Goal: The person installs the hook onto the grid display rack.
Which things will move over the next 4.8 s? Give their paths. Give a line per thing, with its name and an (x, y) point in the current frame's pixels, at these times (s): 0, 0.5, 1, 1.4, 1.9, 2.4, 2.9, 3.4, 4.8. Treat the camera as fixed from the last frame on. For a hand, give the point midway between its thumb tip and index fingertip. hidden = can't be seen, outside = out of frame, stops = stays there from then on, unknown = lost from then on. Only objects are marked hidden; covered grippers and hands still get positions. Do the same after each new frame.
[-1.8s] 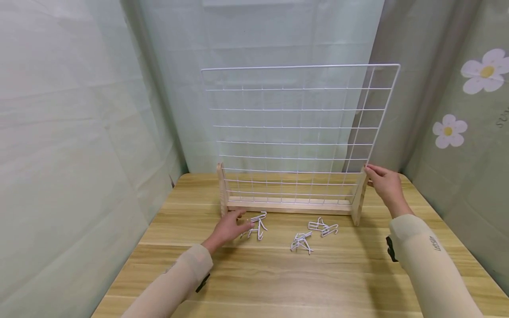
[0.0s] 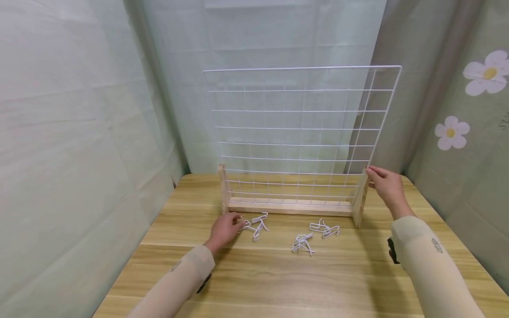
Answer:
white metal hook: (247, 225) (244, 224) (244, 224) (244, 225) (242, 226) (242, 225) (242, 225) (240, 225) (237, 191)
left hand: (234, 222) (232, 223) (234, 224) (233, 225) (232, 227) (230, 228) (231, 229) (229, 229) (228, 194)

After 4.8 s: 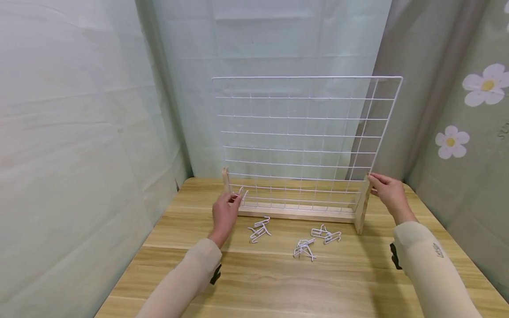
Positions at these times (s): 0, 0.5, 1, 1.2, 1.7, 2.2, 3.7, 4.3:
white metal hook: (241, 194) (242, 177) (241, 161) (240, 157) (240, 151) (242, 151) (244, 155) (244, 155)
left hand: (231, 197) (232, 179) (232, 162) (231, 159) (231, 153) (232, 154) (232, 162) (230, 167)

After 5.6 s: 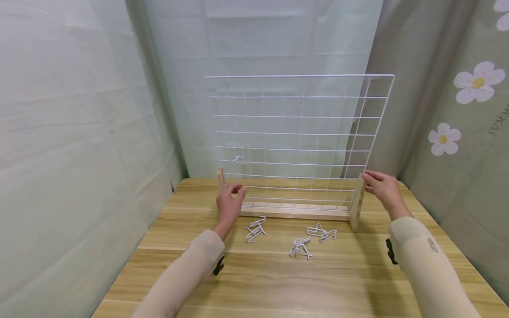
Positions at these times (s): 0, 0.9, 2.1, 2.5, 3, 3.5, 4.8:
white metal hook: (253, 234) (253, 234) (253, 234) (255, 236) (260, 238) (263, 239) (267, 239)
left hand: (235, 188) (238, 218) (240, 226) (240, 229) (245, 236) (249, 238) (257, 242)

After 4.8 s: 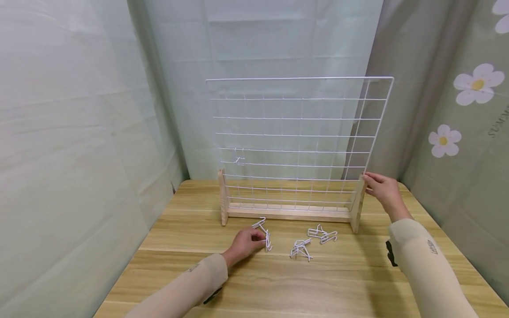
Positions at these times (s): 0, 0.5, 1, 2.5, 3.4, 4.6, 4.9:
white metal hook: (267, 240) (267, 241) (267, 241) (264, 214) (263, 198) (257, 170) (258, 164)
left hand: (257, 244) (257, 244) (257, 243) (256, 217) (254, 200) (250, 172) (250, 166)

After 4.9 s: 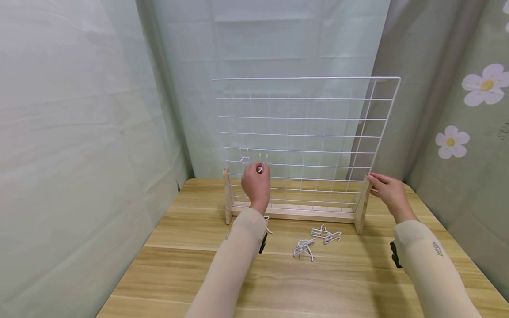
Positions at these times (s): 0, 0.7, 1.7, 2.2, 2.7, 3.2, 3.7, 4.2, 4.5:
left hand: (254, 165) (254, 157) (255, 160) (255, 162) (254, 171) (251, 184) (248, 199) (247, 213) (245, 218)

